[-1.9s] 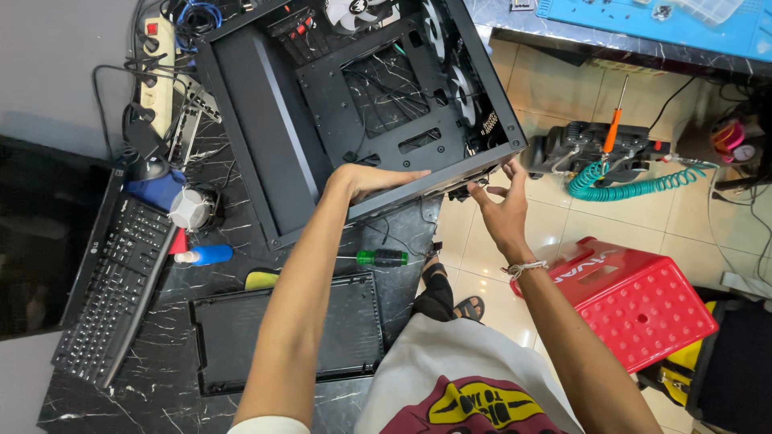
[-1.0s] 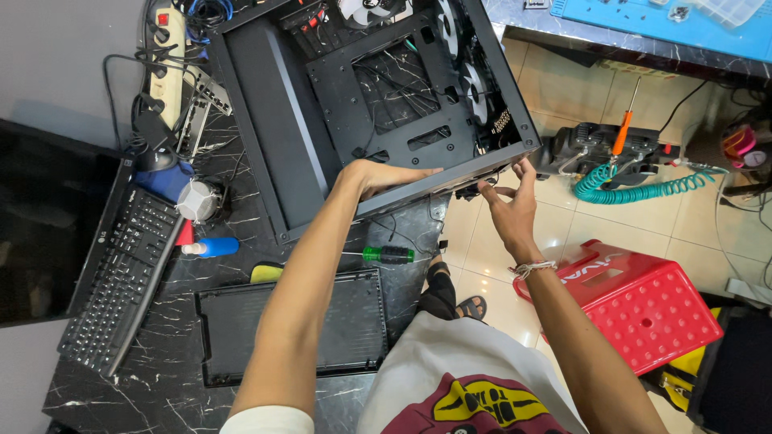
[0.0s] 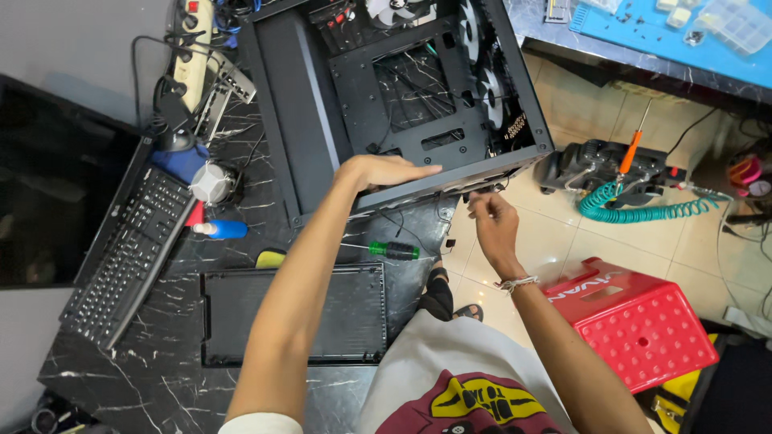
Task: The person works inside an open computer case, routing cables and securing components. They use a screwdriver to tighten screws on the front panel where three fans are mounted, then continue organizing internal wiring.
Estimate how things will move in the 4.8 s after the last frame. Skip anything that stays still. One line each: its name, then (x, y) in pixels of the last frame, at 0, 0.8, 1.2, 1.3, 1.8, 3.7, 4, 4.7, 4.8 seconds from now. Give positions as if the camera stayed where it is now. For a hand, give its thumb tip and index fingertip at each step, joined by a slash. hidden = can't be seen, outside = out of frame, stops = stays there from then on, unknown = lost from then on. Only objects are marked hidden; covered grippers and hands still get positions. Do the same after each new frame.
thin black fan cable with connector: (456, 209) (444, 270) (441, 293) (442, 293) (423, 288) (405, 351) (405, 351) (422, 259) (419, 257)
left hand: (441, 162)/(419, 176) (386, 194)/(390, 185) (403, 250)/(407, 250) (402, 252)/(409, 262) (386, 255)/(390, 253) unknown
right hand: (472, 196)/(469, 208) (451, 254)/(447, 258) (458, 256)/(454, 276) (458, 258)/(452, 275) (433, 269)/(432, 254) unknown

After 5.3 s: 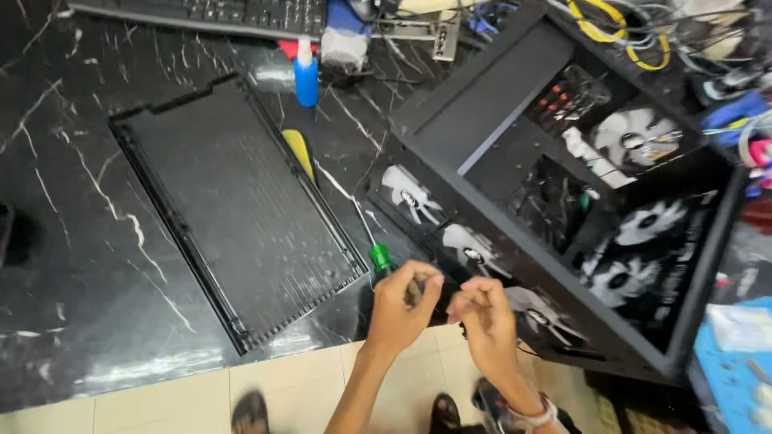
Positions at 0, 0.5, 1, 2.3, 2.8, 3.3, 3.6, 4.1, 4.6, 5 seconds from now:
green and black screwdriver: (380, 256) (380, 256) (380, 256) (380, 256) (380, 256) (369, 259) (379, 265) (398, 302) (414, 317) (417, 319)
thin black fan cable with connector: (446, 299) (419, 327) (430, 322) stops
small fan screw: hidden hidden hidden hidden hidden hidden hidden (361, 267) (403, 239) (402, 239)
left hand: (436, 279)/(438, 283) (424, 290)/(428, 288) (423, 284)/(425, 280) (427, 294)/(425, 300) (397, 287)/(399, 273) (311, 266)/(336, 266) (333, 289)/(334, 285) (353, 266)/(365, 267) (398, 245)/(409, 232) (397, 244)/(409, 229)
right hand: (462, 299)/(464, 292) (435, 305)/(431, 293) (437, 300)/(432, 300) (442, 292)/(446, 284) (464, 302)/(466, 300) (360, 289)/(380, 260) (373, 287)/(386, 260) (398, 324)/(409, 295) (418, 341)/(426, 313) (422, 343)/(430, 315)

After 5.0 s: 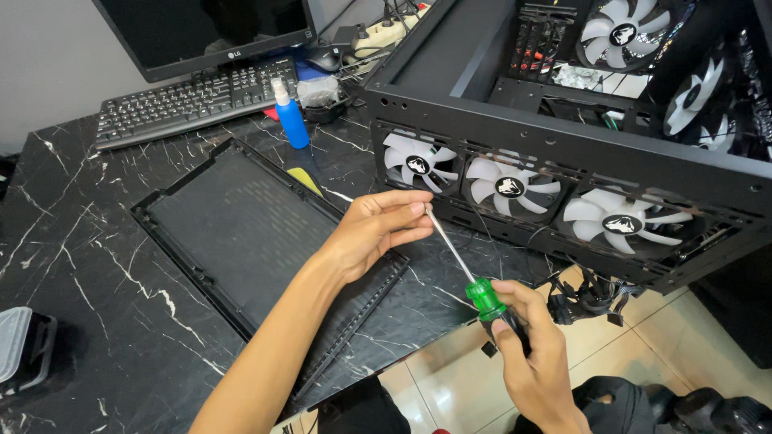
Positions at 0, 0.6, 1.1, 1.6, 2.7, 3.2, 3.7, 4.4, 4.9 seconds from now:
green and black screwdriver: (482, 295) (488, 298) (492, 292) (493, 288) (478, 279) (461, 262) (462, 254) (456, 242) (452, 240)
small fan screw: (427, 207) (436, 213) (475, 185) (496, 178) (487, 166) (474, 155) stops
left hand: (422, 211)/(431, 197) (432, 210)/(439, 198) (465, 188)/(469, 179) (536, 97)/(526, 105) (548, 114)/(489, 106) (547, 113)/(492, 86) (548, 112)/(493, 84) (532, 84)/(517, 92) (514, 98)/(520, 75)
right hand: (501, 322)/(496, 286) (498, 327)/(502, 293) (501, 321)/(504, 288) (501, 319)/(507, 284) (474, 315)/(492, 275) (461, 293)/(475, 259) (464, 286)/(475, 254) (469, 255)/(447, 246) (467, 237)/(427, 262)

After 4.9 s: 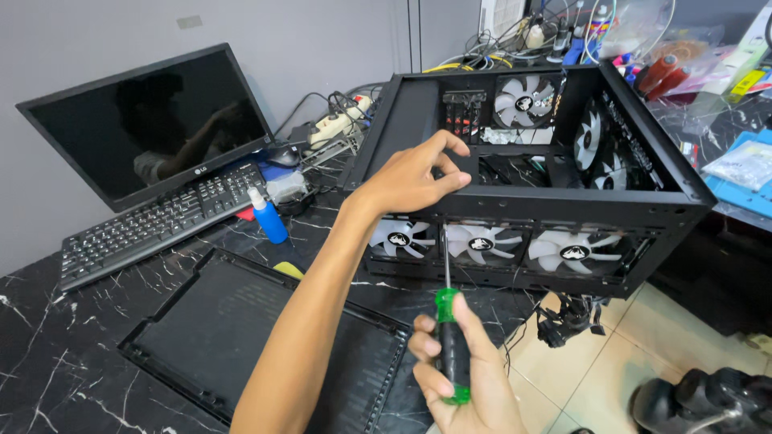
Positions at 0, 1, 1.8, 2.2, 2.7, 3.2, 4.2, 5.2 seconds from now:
left hand: (465, 179)/(463, 159) (463, 178)/(462, 161) (465, 177)/(464, 164) (464, 177)/(465, 166) (465, 177)/(465, 165) (464, 176)/(465, 165) (464, 177)/(466, 182) (464, 178)/(467, 183)
right hand: (459, 296)/(431, 327) (465, 284)/(430, 308) (451, 293)/(432, 311) (474, 289)/(450, 312) (464, 292)/(439, 311) (459, 298)/(450, 312) (466, 294)/(441, 315) (469, 294)/(439, 306)

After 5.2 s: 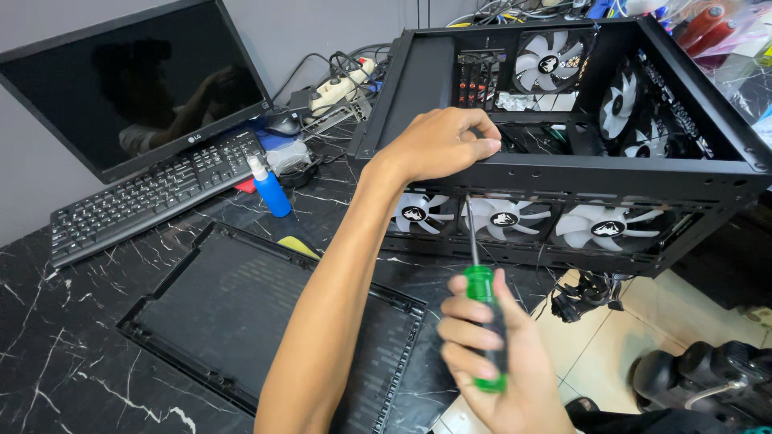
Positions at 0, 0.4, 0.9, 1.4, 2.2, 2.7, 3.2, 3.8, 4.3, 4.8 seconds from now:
green and black screwdriver: (479, 282) (468, 285) (477, 281) (487, 291) (479, 286) (462, 282) (472, 283) (468, 288) (463, 284) (473, 283)
right hand: (498, 273)/(466, 285) (480, 272)/(459, 288) (497, 273)/(462, 287) (482, 352)/(458, 275) (473, 278)/(467, 300) (467, 281)/(470, 308) (494, 263)/(468, 302) (490, 275)/(449, 292) (477, 275)/(443, 286) (490, 275)/(471, 293)

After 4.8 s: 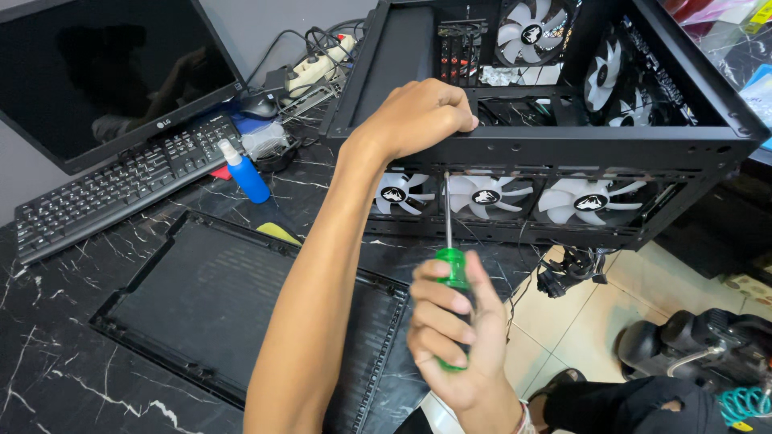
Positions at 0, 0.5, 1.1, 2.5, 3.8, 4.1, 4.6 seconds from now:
left hand: (468, 123)/(466, 138) (470, 126)/(462, 141) (492, 126)/(465, 143) (494, 126)/(451, 136) (516, 153)/(435, 129) stops
right hand: (469, 254)/(449, 273) (464, 255)/(426, 272) (473, 251)/(435, 272) (464, 253)/(460, 270) (455, 257)/(425, 269) (450, 255)/(419, 267) (466, 260)/(439, 274)

